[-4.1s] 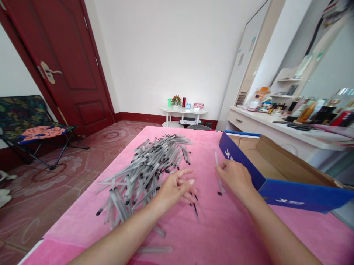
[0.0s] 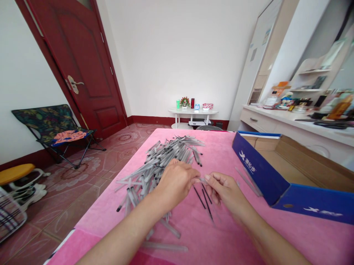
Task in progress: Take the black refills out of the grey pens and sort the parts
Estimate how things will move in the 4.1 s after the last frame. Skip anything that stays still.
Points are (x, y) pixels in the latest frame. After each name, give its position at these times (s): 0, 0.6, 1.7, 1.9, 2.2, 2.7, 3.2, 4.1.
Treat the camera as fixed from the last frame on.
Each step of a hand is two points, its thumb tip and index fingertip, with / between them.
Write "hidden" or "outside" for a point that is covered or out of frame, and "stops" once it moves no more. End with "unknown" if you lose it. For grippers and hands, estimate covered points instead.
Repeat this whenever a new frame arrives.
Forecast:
translucent grey pen: (195, 177) (199, 177) (189, 170) (195, 182) (192, 173) (190, 168) stops
small black pen cap: hidden hidden (200, 189) (204, 204) (204, 190) hidden hidden (206, 179)
left hand: (199, 180)/(200, 180) (199, 179)/(202, 184) (185, 152)/(184, 154) (191, 160)/(192, 162) (186, 157)/(186, 160) (190, 163)/(190, 162) stops
right hand: (206, 175)/(210, 189) (209, 175)/(217, 189) (230, 181)/(239, 187) (215, 172)/(218, 183) (205, 182)/(203, 199) (205, 178)/(204, 191) (205, 179)/(204, 186) (206, 176)/(205, 188)

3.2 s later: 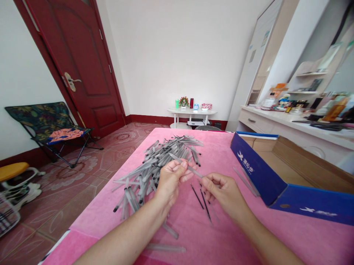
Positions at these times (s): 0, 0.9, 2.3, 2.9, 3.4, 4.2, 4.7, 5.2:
translucent grey pen: (187, 166) (188, 167) (187, 167) (185, 165) (187, 167) (170, 155) (177, 159) (193, 173)
left hand: (187, 163)/(187, 163) (188, 163)/(187, 162) (187, 163)/(187, 163) (184, 161)/(184, 161) (185, 162)/(185, 163) (170, 151)/(170, 154) (177, 156)/(177, 158) (197, 173)/(198, 176)
right hand: (203, 179)/(202, 186) (205, 176)/(203, 188) (204, 178)/(203, 183) (204, 180)/(208, 184) (204, 180)/(208, 188) (210, 206)/(216, 213) (243, 191)/(239, 193) (209, 186)/(210, 181)

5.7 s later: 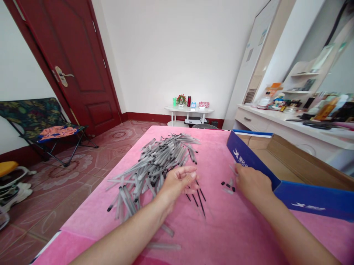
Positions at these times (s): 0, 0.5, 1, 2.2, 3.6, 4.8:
translucent grey pen: (235, 170) (236, 170) hidden (244, 180) stops
translucent grey pen: hidden hidden (161, 166) (208, 168) (197, 175) (183, 166)
translucent grey pen: hidden hidden hidden (209, 170) (175, 168) hidden
left hand: (197, 173)/(196, 169) (193, 170)/(194, 167) (166, 165)/(161, 160) (197, 178)/(197, 187) (187, 170)/(185, 172) (193, 166)/(195, 173)
right hand: (240, 173)/(237, 171) (247, 177)/(241, 180) (219, 177)/(219, 178) (211, 167)/(209, 173) (205, 171)/(203, 175) (191, 176)/(190, 189)

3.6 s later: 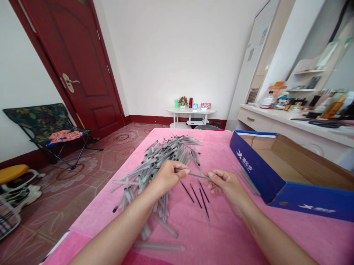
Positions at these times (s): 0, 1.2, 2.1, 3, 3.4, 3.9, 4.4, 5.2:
translucent grey pen: (200, 177) (186, 168) (215, 183) (213, 190) (213, 191) (213, 192) (211, 192) hidden
translucent grey pen: (178, 170) hidden (199, 187) (185, 167) stops
black pen refill: hidden hidden (172, 174) (163, 168) stops
left hand: (189, 172)/(188, 173) (195, 167)/(198, 175) (203, 184)/(206, 192) (195, 170)/(199, 171) (195, 170)/(197, 171) (194, 171)/(197, 171) (194, 170)/(196, 171) (192, 168)/(194, 170)
right hand: (208, 173)/(206, 177) (194, 177)/(193, 191) (213, 166)/(208, 173) (208, 172)/(203, 184) (205, 177)/(206, 191) (206, 174)/(204, 188) (205, 174)/(203, 189) (202, 177)/(204, 188)

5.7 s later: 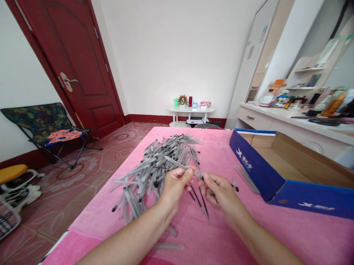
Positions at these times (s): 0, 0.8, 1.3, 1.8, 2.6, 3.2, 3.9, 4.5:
translucent grey pen: hidden hidden (214, 189) (219, 185) (227, 181) (217, 189) (241, 171) (247, 176)
translucent grey pen: (184, 167) (184, 167) (177, 163) (184, 167) (160, 153) (191, 169) (239, 170) (245, 178)
black pen refill: (161, 169) (161, 168) (161, 168) (161, 168) (179, 182) (196, 195) (197, 199) (197, 199)
left hand: (193, 169)/(196, 170) (193, 169)/(195, 170) (185, 163)/(188, 165) (191, 169)/(195, 173) (166, 151)/(168, 152) (201, 175)/(203, 182) (203, 180)/(205, 179) (205, 181)/(206, 181)
right hand: (205, 172)/(203, 188) (200, 178)/(203, 184) (207, 179)/(205, 180) (202, 176)/(206, 187) (218, 181)/(225, 191) (204, 187)/(207, 195) (248, 176)/(249, 176) (254, 177)/(257, 177)

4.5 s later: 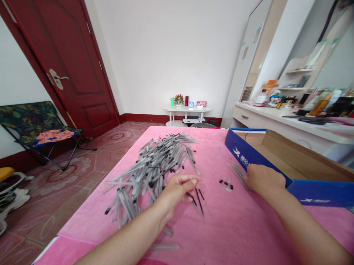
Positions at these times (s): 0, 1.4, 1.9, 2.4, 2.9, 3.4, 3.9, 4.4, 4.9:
translucent grey pen: hidden hidden hidden hidden hidden (162, 182) (181, 166) (183, 165) (157, 148)
left hand: (199, 180)/(201, 179) (191, 174)/(194, 173) (186, 168)/(189, 166) (174, 157)/(178, 154) (169, 159)/(172, 156) (159, 184)/(168, 187) (187, 170)/(187, 168) (187, 168)/(188, 169) (163, 148)/(165, 149)
right hand: (248, 175)/(250, 175) (240, 182)/(239, 184) (242, 181)/(240, 178) unknown

